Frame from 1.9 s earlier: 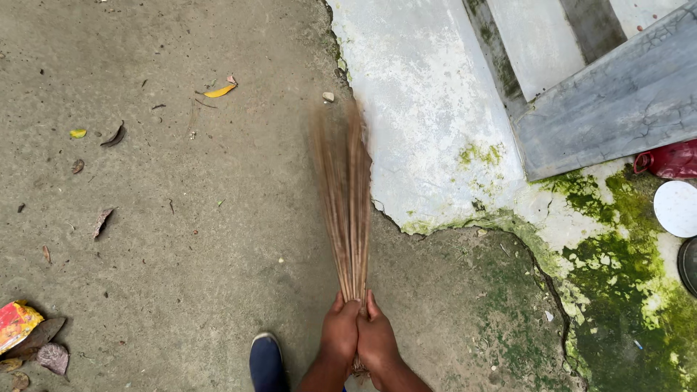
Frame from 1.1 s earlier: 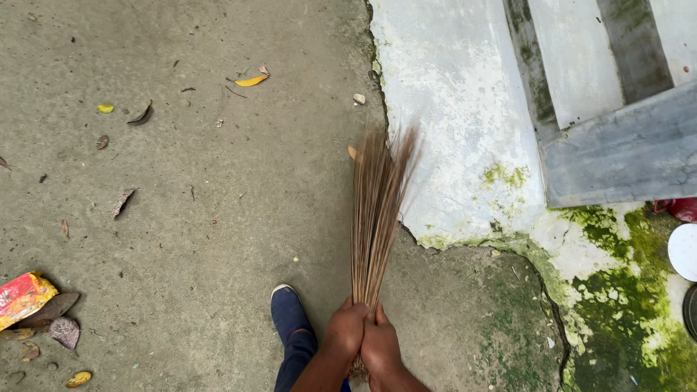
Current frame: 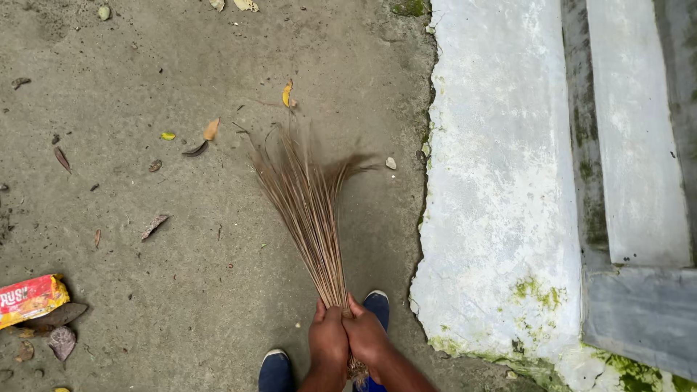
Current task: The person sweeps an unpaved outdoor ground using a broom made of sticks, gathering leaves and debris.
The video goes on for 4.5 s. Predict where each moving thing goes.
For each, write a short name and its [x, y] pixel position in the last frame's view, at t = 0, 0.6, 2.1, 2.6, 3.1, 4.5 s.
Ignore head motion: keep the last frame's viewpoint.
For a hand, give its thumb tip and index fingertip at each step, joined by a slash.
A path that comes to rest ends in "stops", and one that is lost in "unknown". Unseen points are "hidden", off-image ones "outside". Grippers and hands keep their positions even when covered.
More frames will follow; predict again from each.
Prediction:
stick broom: [316, 234] [393, 193] outside outside outside outside
orange-brown leaf: [211, 128] [193, 125] stops
small yellow leaf: outside outside outside outside outside [101, 237]
left hand: [335, 310]/[336, 298] [395, 241]/[398, 239] outside outside [327, 383]/[327, 372] outside
right hand: [342, 315]/[348, 297] [397, 249]/[411, 244] outside outside outside outside/[196, 390]

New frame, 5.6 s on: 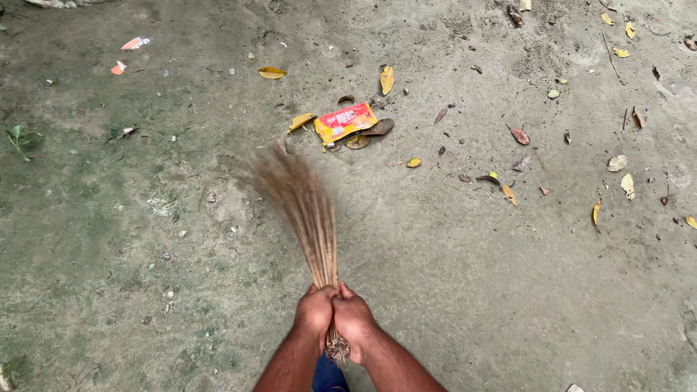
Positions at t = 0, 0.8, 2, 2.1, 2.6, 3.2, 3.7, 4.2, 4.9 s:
stick broom: [314, 240] [287, 197] [370, 141] [390, 131] [250, 106] [294, 80] [259, 102] [223, 40] [319, 11]
red and yellow snack wrapper: [345, 122] [364, 111] [490, 74] stops
oval yellow leaf: [271, 73] [271, 73] [271, 73] [271, 73] [271, 73] [448, 66] [465, 83] stops
broad yellow-orange leaf: [387, 79] [387, 79] [387, 79] [387, 79] [387, 79] [381, 6] [416, 73] stops
large dark brown leaf: [378, 127] [401, 119] [424, 118] stops
left hand: [333, 288]/[337, 284] [310, 263]/[313, 255] [367, 191]/[363, 191] [373, 184]/[367, 182] [287, 159]/[290, 156] [285, 139]/[286, 135] [260, 149]/[262, 156] [241, 99]/[244, 101] [291, 64]/[296, 64]
right hand: [333, 299]/[339, 282] [314, 270]/[322, 255] [367, 185]/[371, 187] [372, 181]/[381, 181] [288, 155]/[294, 151] [282, 147]/[303, 137] [255, 147]/[274, 149] [241, 97]/[254, 91] [289, 65]/[308, 68]

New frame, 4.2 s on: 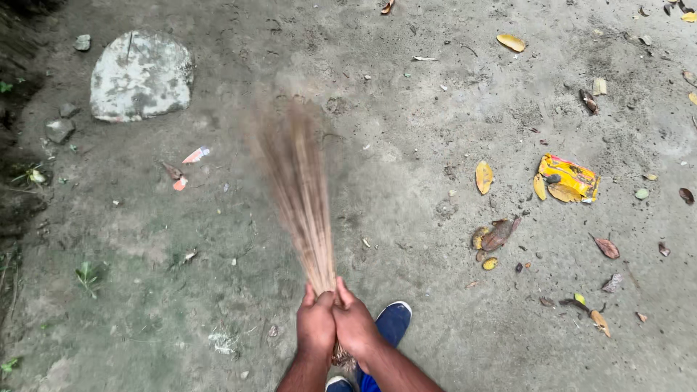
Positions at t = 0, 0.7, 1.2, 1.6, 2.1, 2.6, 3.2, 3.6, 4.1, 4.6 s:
stick broom: [307, 218] [407, 174] [179, 193] [258, 195] [245, 115] [400, 140] [343, 96] [392, 63] [306, 41] [380, 25]
left hand: [327, 289]/[326, 277] [382, 245]/[380, 229] [230, 249]/[231, 241] [251, 248]/[260, 243] [264, 177]/[268, 172] [364, 174]/[370, 174] [346, 146]/[348, 150] [348, 108]/[358, 106] [301, 79]/[304, 87] [335, 64]/[342, 66]
right hand: [332, 301]/[340, 275] [381, 249]/[396, 239] [232, 252]/[238, 237] [252, 258]/[269, 245] [260, 177]/[274, 168] [363, 189]/[370, 187] [345, 135]/[353, 141] [345, 113]/[365, 117] [297, 69]/[309, 81] [332, 57]/[348, 63]

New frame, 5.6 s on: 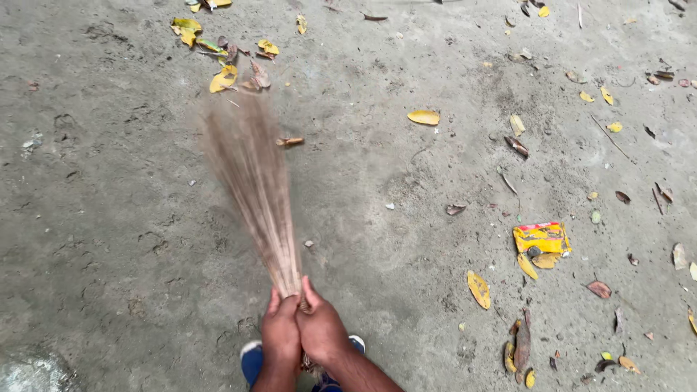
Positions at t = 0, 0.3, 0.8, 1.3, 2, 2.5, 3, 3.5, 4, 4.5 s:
stick broom: [267, 218] [273, 242] [255, 186] [266, 192] [151, 169] [252, 115] [223, 95] [194, 40] [140, 56] outside
left hand: [292, 296]/[286, 282] [297, 293]/[303, 291] [257, 253]/[261, 240] [265, 247]/[275, 246] [195, 211]/[200, 209] [230, 174]/[238, 167] [236, 140]/[244, 146] [191, 91]/[194, 91] [142, 102]/[155, 110] [104, 48]/[118, 50]
right hand: [294, 304]/[306, 273] [300, 299]/[296, 292] [255, 261]/[271, 242] [253, 250]/[266, 242] [191, 211]/[204, 202] [237, 192]/[259, 184] [233, 144]/[253, 146] [191, 99]/[216, 92] [123, 90]/[152, 102] [97, 48]/[133, 50]

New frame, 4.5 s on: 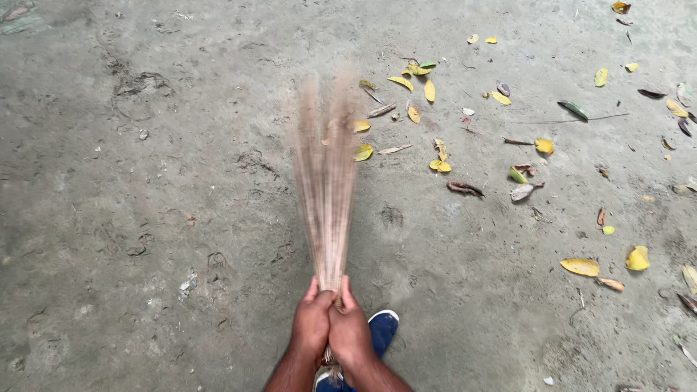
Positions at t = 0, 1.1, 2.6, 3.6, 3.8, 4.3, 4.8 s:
stick broom: [329, 212] [359, 160] [404, 94] [417, 53] [375, 43] [477, 65] [401, 24]
left hand: [331, 291]/[328, 271] [372, 216]/[369, 214] [367, 139]/[374, 140] [387, 95]/[384, 96] [379, 85]/[379, 91] [437, 88]/[441, 100] [407, 65]/[407, 70]
right hand: [331, 301]/[348, 279] [378, 222]/[384, 213] [365, 132]/[379, 144] [385, 93]/[403, 101] [382, 80]/[392, 86] [436, 82]/[439, 99] [412, 58]/[417, 65]

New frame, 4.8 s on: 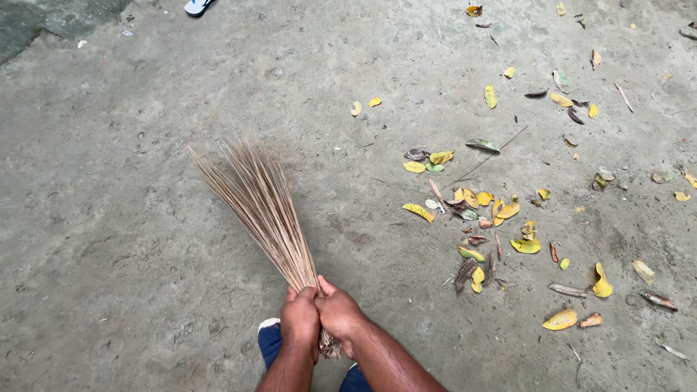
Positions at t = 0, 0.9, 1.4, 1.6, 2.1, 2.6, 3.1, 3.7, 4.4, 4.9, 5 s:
stick broom: [278, 234] [230, 162] [341, 173] [341, 141] [328, 139] [374, 73] [388, 100] [325, 21] [407, 30] [389, 26] [419, 45]
left hand: [312, 290]/[314, 281] [262, 225]/[263, 217] [313, 221]/[325, 222] [310, 197]/[319, 187] [331, 181]/[332, 186] [357, 138]/[352, 133] [375, 137]/[376, 150] [329, 71]/[330, 73] [368, 63]/[378, 66] [381, 58]/[380, 69] [400, 68]/[398, 80]
right hand: [316, 297]/[324, 275] [265, 230]/[277, 213] [306, 224]/[330, 226] [304, 197]/[325, 199] [326, 182]/[335, 185] [358, 136]/[377, 135] [369, 130]/[381, 143] [331, 68]/[343, 71] [364, 53]/[381, 68] [379, 50]/[386, 64] [396, 62]/[395, 75]

